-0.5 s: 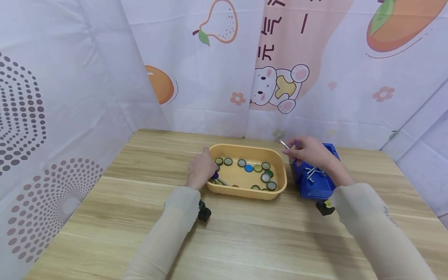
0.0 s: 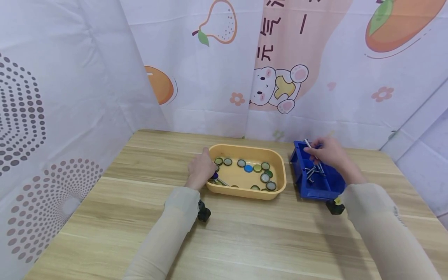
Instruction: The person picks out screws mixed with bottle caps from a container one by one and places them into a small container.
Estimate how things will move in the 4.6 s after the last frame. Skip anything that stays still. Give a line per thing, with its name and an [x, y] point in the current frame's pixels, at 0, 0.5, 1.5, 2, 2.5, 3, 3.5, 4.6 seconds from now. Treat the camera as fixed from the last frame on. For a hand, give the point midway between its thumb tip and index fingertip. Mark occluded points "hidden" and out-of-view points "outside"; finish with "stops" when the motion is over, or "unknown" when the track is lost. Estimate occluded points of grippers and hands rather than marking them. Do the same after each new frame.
right hand: [313, 151] [315, 162] [300, 144] [263, 151] [242, 160] [229, 179] [232, 184] [233, 184]

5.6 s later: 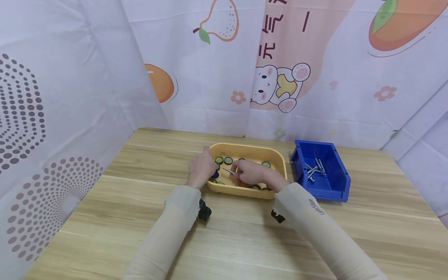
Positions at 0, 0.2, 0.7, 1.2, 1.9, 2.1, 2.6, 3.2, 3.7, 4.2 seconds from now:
silver screw: [229, 171] [229, 169] [235, 163] [239, 157] [261, 145] [273, 142] [296, 138] [313, 147] [318, 162] hidden
right hand: [237, 176] [237, 176] [241, 170] [246, 165] [270, 151] [281, 148] [304, 143] [323, 151] stops

